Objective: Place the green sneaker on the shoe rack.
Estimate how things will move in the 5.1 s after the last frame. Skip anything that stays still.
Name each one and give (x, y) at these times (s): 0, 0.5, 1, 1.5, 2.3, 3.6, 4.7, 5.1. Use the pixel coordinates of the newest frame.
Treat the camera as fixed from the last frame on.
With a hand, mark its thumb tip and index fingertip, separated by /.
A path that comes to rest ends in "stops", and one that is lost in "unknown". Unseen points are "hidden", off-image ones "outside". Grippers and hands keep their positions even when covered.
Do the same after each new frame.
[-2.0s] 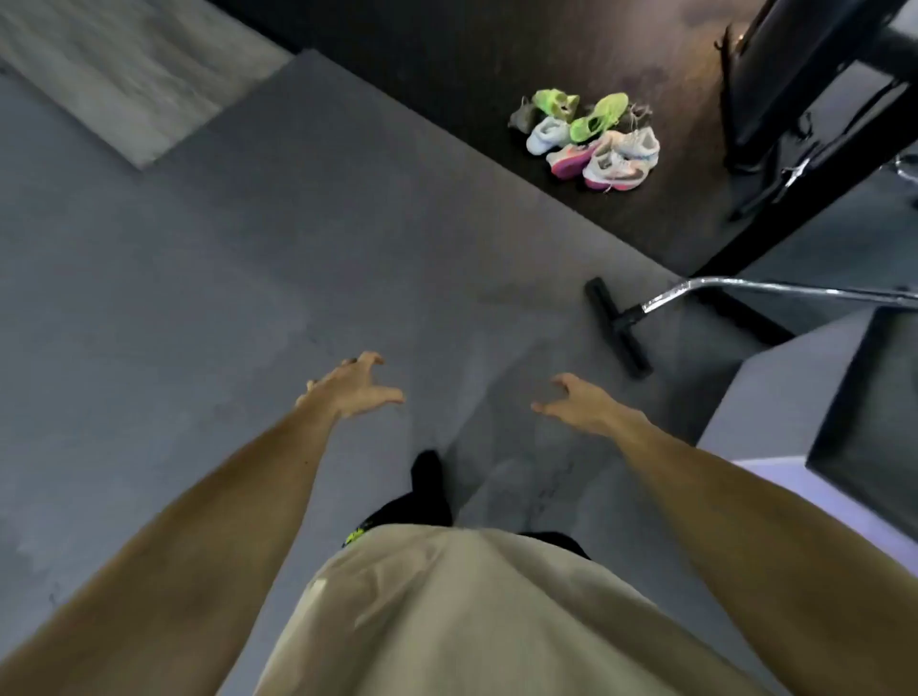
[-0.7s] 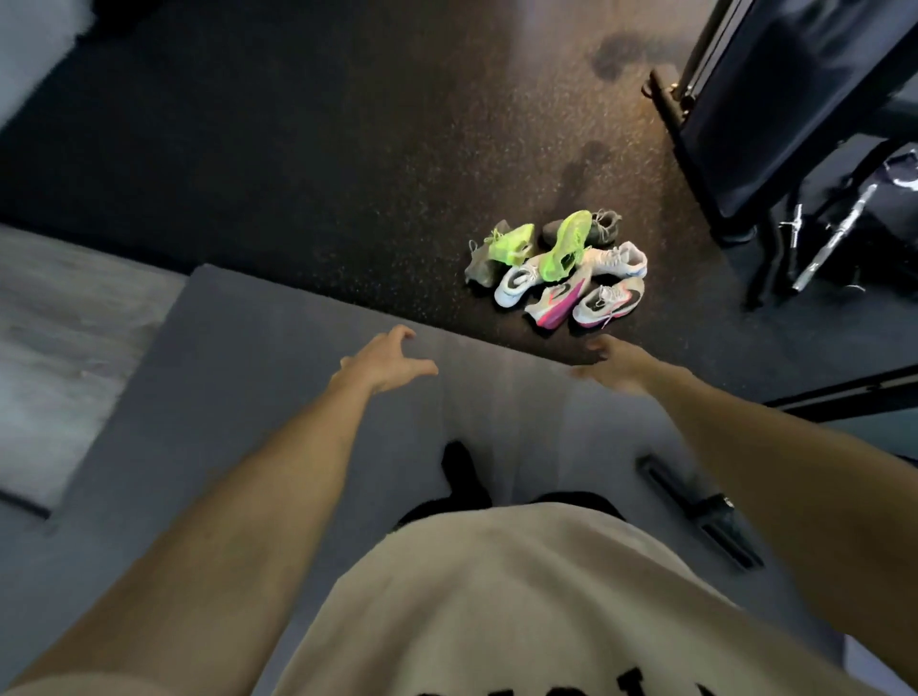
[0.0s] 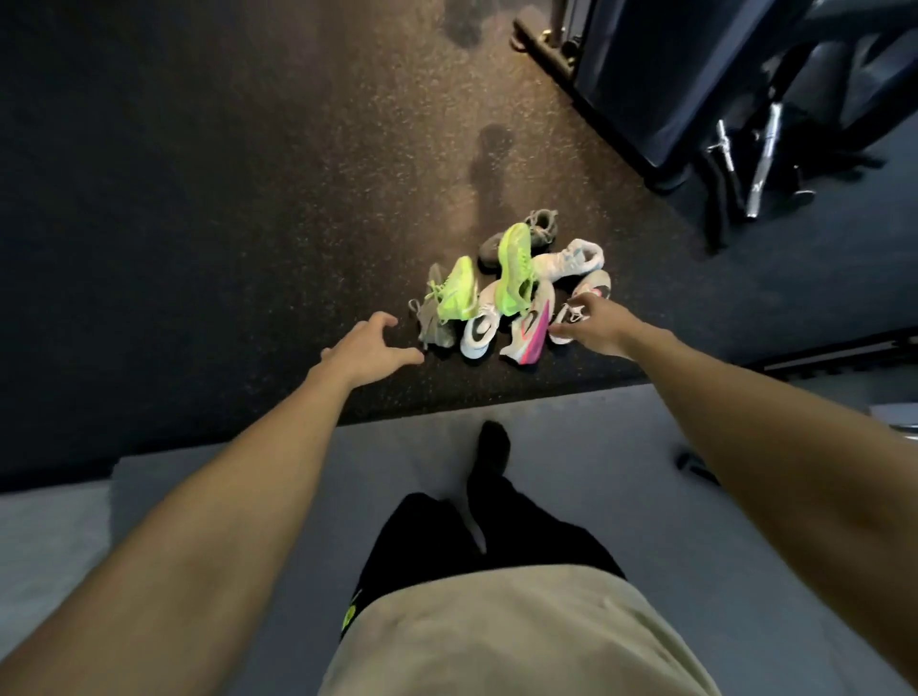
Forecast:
neon green sneaker: (458, 291) (458, 291) (458, 291) (467, 285) (398, 246) (298, 339) (281, 327) (281, 327)
neon green sneaker: (515, 268) (515, 268) (515, 268) (513, 272) (462, 244) (327, 327) (318, 332) (318, 332)
left hand: (423, 351)/(397, 323) (446, 300)/(427, 282) (459, 312)/(442, 313) (468, 307)/(466, 295) (399, 305)/(397, 305) (309, 377)/(306, 376) (410, 339)/(396, 321) (438, 346)/(427, 334)
right hand: (547, 324)/(573, 304) (525, 294)/(547, 280) (510, 310)/(527, 294) (504, 310)/(514, 299) (447, 302)/(449, 296) (324, 369)/(321, 364) (413, 302)/(419, 280) (464, 291)/(475, 271)

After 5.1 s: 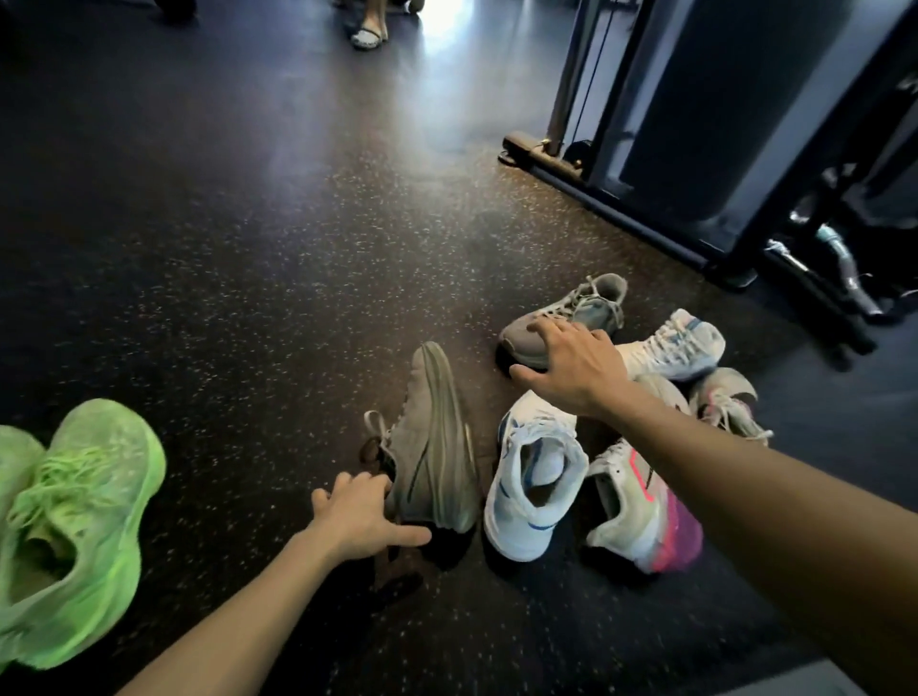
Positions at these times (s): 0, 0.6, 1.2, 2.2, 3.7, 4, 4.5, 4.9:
gray sneaker: (430, 442) (463, 397) (445, 360) (358, 355) (230, 479) (227, 479) (187, 474) (187, 474)
gray sneaker: (564, 321) (564, 321) (562, 325) (524, 317) (310, 477) (306, 479) (278, 477) (278, 477)
left hand: (434, 525)/(399, 495) (464, 438)/(460, 419) (482, 393)/(483, 377) (383, 397)/(388, 382) (180, 610)/(167, 579) (200, 606)/(159, 566) (362, 540)/(335, 442) (549, 550)/(542, 474)
right hand: (513, 363)/(533, 323) (586, 316)/(602, 285) (625, 323)/(608, 299) (517, 292)/(528, 280) (210, 544)/(226, 514) (190, 540)/(223, 542) (361, 424)/(380, 400) (625, 401)/(638, 372)

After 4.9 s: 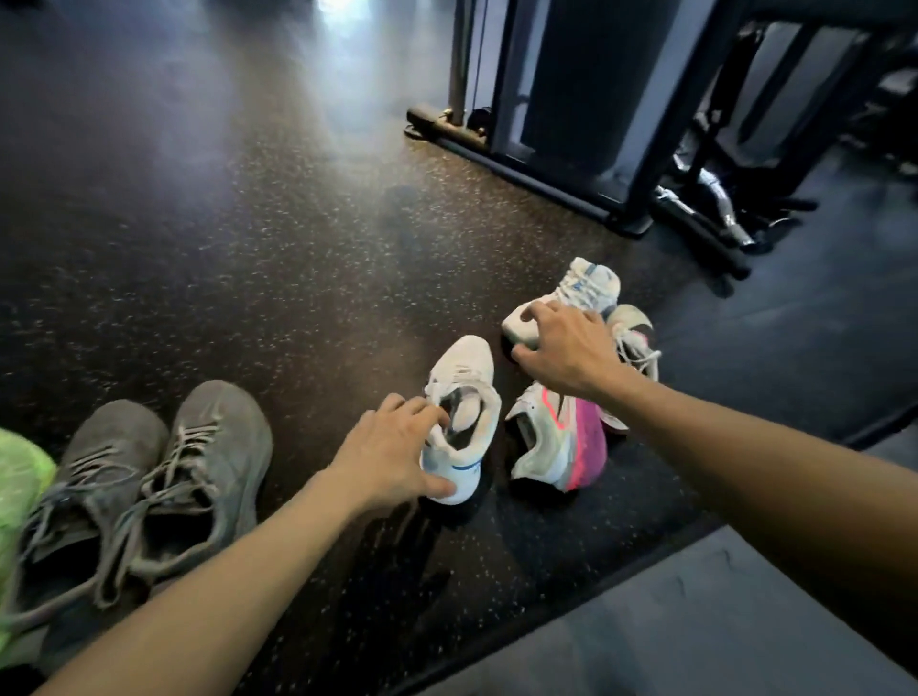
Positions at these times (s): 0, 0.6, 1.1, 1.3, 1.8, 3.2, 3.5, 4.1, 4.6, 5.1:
white sneaker with blue stripes: (460, 416) (457, 387) (451, 350) (450, 351) (407, 346) (312, 466) (310, 468) (298, 463) stops
white sneaker with blue stripes: (567, 299) (567, 299) (559, 310) (559, 311) (535, 287) (397, 443) (394, 449) (376, 452) stops
white and pink Nike sneaker: (561, 433) (561, 433) (561, 433) (561, 433) (561, 433) (561, 433) (561, 433) (561, 433) (561, 433) (561, 394)
left hand: (461, 482)/(451, 419) (485, 422)/(478, 401) (491, 375)/(488, 351) (487, 381)/(480, 365) (437, 384)/(428, 375) (328, 553)/(314, 525) (342, 538)/(312, 510) (507, 455)/(480, 407) (564, 487)/(527, 454) (563, 472)/(543, 453)
right hand: (515, 340)/(527, 314) (589, 292)/(605, 264) (602, 313)/(602, 281) (606, 312)/(603, 286) (563, 283)/(575, 279) (348, 453)/(360, 443) (343, 489)/(352, 491) (526, 348)/(536, 324) (606, 371)/(628, 350) (609, 406)/(621, 407)

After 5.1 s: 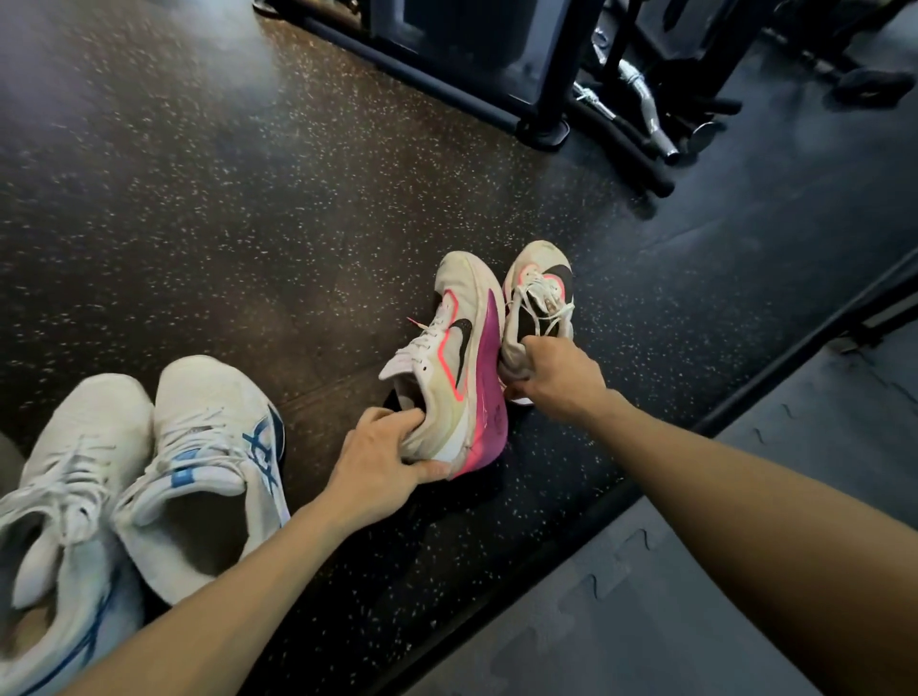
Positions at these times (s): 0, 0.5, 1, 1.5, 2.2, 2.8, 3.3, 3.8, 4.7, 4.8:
white and pink Nike sneaker: (452, 366) (416, 357) (343, 368) (331, 434) (332, 434) (305, 328) hidden hidden hidden hidden
white and pink Nike sneaker: (538, 316) (520, 301) (473, 342) (424, 412) (423, 419) (433, 314) hidden hidden hidden hidden
left hand: (454, 471)/(424, 452) (424, 451)/(401, 437) (391, 474)/(374, 465) (372, 544)/(357, 531) (370, 544)/(358, 526) (331, 486)/(308, 459) unknown
right hand: (511, 374)/(525, 375) (511, 389)/(518, 377) (473, 439)/(480, 429) (421, 516)/(437, 496) (412, 533)/(425, 504) (421, 434)/(440, 419) unknown

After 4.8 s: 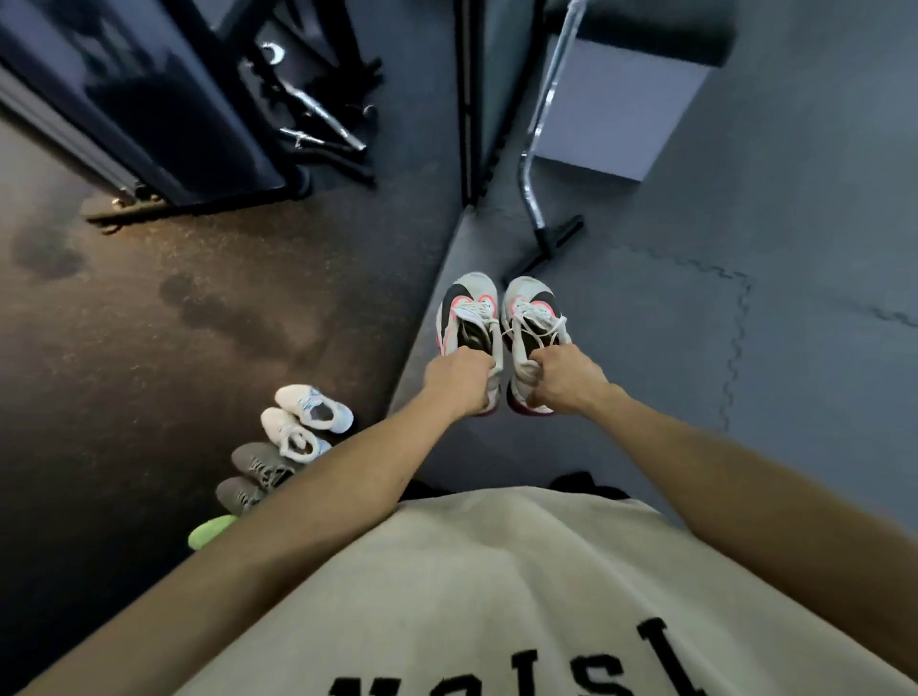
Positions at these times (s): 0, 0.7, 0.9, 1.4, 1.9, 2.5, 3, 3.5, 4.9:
white and pink Nike sneaker: (470, 337) (894, 268) outside outside outside outside outside outside (693, 92)
white and pink Nike sneaker: (535, 340) outside outside outside outside outside outside outside (686, 79)
left hand: (497, 388)/(493, 381) (835, 325)/(832, 322) (895, 274)/(902, 269) outside outside outside outside outside (693, 105)/(684, 107)
right hand: (543, 392)/(549, 385) (887, 350)/(912, 351) outside outside outside outside outside outside (693, 101)/(683, 100)

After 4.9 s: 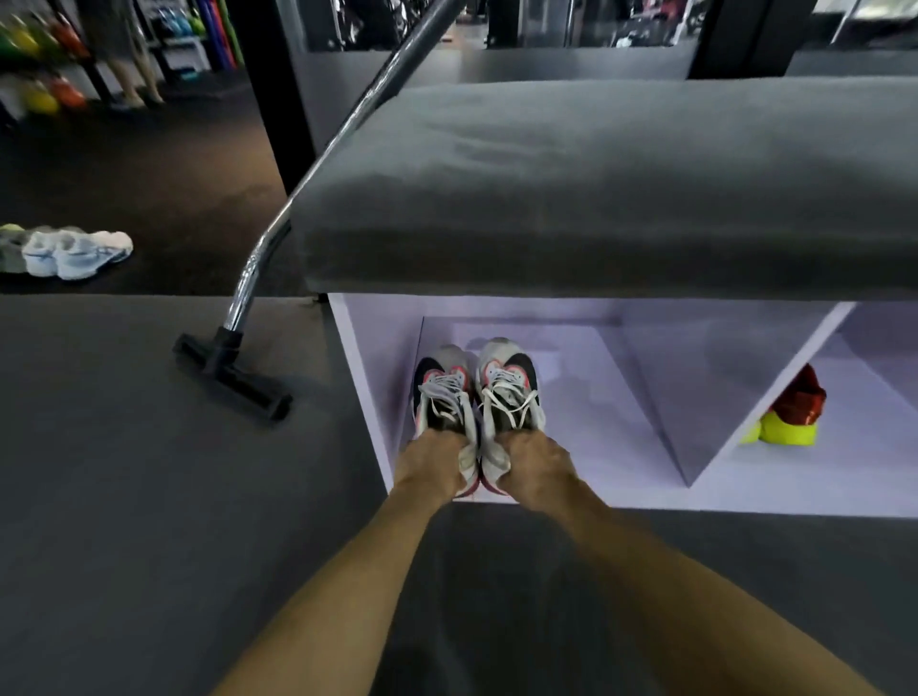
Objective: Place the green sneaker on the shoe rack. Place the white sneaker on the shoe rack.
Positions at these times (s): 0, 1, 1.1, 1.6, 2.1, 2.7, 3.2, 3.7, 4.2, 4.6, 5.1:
white and pink Nike sneaker: (445, 412) (444, 383) (439, 384) (439, 384) (439, 384) (439, 384) (439, 384) (439, 384) hidden hidden hidden
white and pink Nike sneaker: (509, 408) (493, 381) (494, 386) (494, 386) (494, 386) (494, 386) (494, 386) (494, 386) hidden hidden hidden
left hand: (469, 466)/(468, 454) (460, 449)/(457, 374) (460, 474)/(455, 394) (477, 693)/(449, 548) unknown
right hand: (493, 470)/(493, 451) (476, 443)/(487, 390) (477, 458)/(490, 391) (490, 630)/(507, 515) unknown

